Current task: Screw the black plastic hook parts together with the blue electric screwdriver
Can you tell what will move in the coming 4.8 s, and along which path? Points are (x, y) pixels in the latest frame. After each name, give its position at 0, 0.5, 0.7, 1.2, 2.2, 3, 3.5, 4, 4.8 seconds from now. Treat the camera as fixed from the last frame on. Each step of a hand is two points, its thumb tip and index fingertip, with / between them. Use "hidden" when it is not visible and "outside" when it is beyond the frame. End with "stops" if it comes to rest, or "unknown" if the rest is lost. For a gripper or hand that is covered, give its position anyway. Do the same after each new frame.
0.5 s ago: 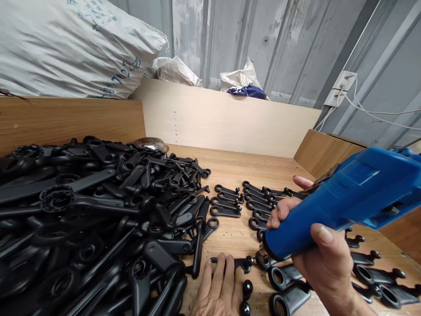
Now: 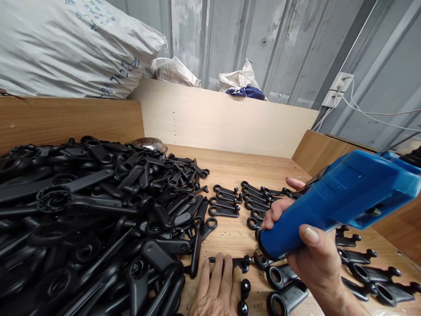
blue electric screwdriver: (339, 202) (333, 203) (334, 208) (356, 220) (335, 220) (342, 254) (336, 248) (331, 241) (368, 253)
bunch of black plastic hook parts: hidden (237, 289) (239, 294) (244, 303) (246, 305) (248, 311) (248, 312) (248, 312) outside
right hand: (300, 223)/(293, 181) (284, 224)/(289, 185) (274, 234)/(286, 194) (328, 268)/(300, 185) (290, 270)/(280, 196) outside/(289, 240) unknown

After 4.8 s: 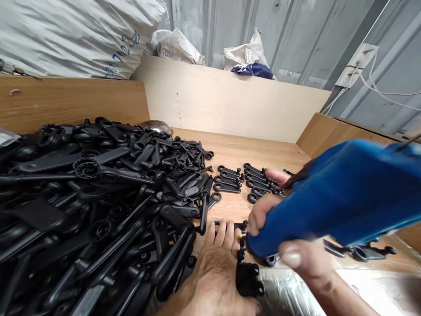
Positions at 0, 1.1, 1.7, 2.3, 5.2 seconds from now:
blue electric screwdriver: (335, 197) (381, 240) (365, 242) (394, 302) hidden
bunch of black plastic hook parts: (242, 262) (243, 258) (243, 259) (243, 259) (231, 311)
left hand: (262, 303)/(246, 233) (268, 314)/(247, 238) (263, 314)/(248, 237) (265, 313)/(242, 231) outside/(239, 242)
right hand: (283, 252)/(262, 190) (361, 283)/(316, 211) (325, 277)/(304, 227) (402, 242)/(378, 206) unknown

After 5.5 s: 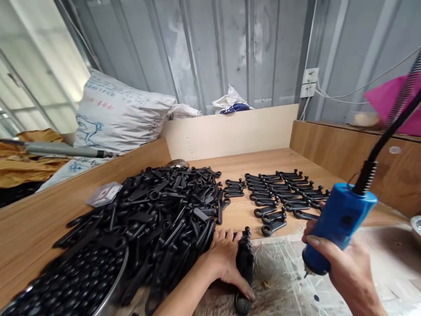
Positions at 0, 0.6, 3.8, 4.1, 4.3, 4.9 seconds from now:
blue electric screwdriver: hidden (322, 220) (342, 156) (338, 163) (366, 163) (339, 167)
bunch of black plastic hook parts: (244, 263) (249, 245) hidden hidden hidden hidden
left hand: (251, 301)/(242, 232) (244, 266)/(247, 244) unknown

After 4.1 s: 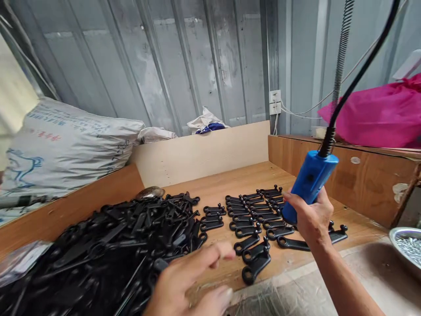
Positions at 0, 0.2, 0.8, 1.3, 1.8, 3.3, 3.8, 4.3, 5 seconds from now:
blue electric screwdriver: (307, 186) (333, 185) (309, 190) (299, 194) (295, 195) (281, 200) (276, 204) (267, 181) (263, 183)
bunch of black plastic hook parts: (251, 245) (252, 240) (254, 245) (258, 262) (262, 262) (264, 260) (265, 260) (265, 258) (263, 257)
left hand: (238, 276)/(233, 239) (269, 285)/(241, 225) (272, 271)/(247, 224) (273, 279)/(247, 241) (262, 262)/(252, 242) (256, 251)/(252, 239) (255, 253)/(253, 239) stops
right hand: (281, 190)/(295, 188) (298, 189)/(312, 189) (284, 194)/(296, 183) (273, 200)/(283, 199) (269, 204)/(281, 190) (253, 212)/(266, 193) (251, 214)/(264, 196) (247, 189)/(261, 172) (246, 192)/(251, 193)

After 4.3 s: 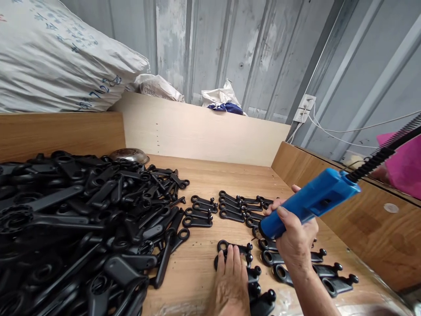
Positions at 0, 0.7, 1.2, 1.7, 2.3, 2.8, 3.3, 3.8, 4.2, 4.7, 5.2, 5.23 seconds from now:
blue electric screwdriver: (308, 204) (296, 203) (296, 203) (293, 204) (295, 210) (298, 207) (294, 208) (292, 210) (289, 212) (367, 237) (386, 256) (385, 255)
left hand: (244, 271)/(241, 256) (241, 273)/(242, 257) (246, 274)/(243, 258) (246, 273)/(243, 259) (243, 270)/(241, 256) (242, 271)/(243, 259) (243, 272)/(241, 259) (240, 272)/(242, 260) (243, 273)/(242, 259) outside/(242, 252) stops
right hand: (277, 205)/(294, 185) (270, 206)/(271, 208) (269, 206)/(270, 208) (263, 209)/(268, 210) (265, 215)/(271, 210) (269, 215)/(280, 187) (265, 217)/(265, 214) (262, 220)/(265, 207) (259, 222)/(262, 220) (305, 240)/(312, 214) (329, 268)/(328, 224) (329, 268)/(327, 224)

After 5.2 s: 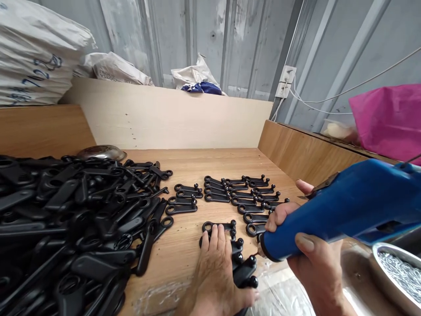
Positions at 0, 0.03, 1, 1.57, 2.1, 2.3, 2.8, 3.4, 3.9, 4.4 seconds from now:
blue electric screwdriver: (342, 209) (341, 209) (334, 211) (326, 213) (317, 215) (321, 226) (325, 214) (315, 214) (301, 218) (348, 231)
left hand: (257, 293)/(226, 230) (256, 293)/(226, 230) (258, 293)/(227, 230) (260, 302)/(226, 230) (263, 301)/(228, 230) (260, 302)/(228, 231) (260, 300)/(227, 230) (260, 302)/(227, 230) (259, 300)/(228, 230) (263, 296)/(228, 231)
right hand: (292, 230)/(296, 189) (292, 229)/(295, 189) (286, 234)/(286, 192) (271, 239)/(281, 195) (259, 242)/(273, 199) (269, 247)/(275, 206) (276, 233)/(288, 189) (263, 233)/(279, 191) (247, 239)/(256, 204) (319, 258)/(308, 189)

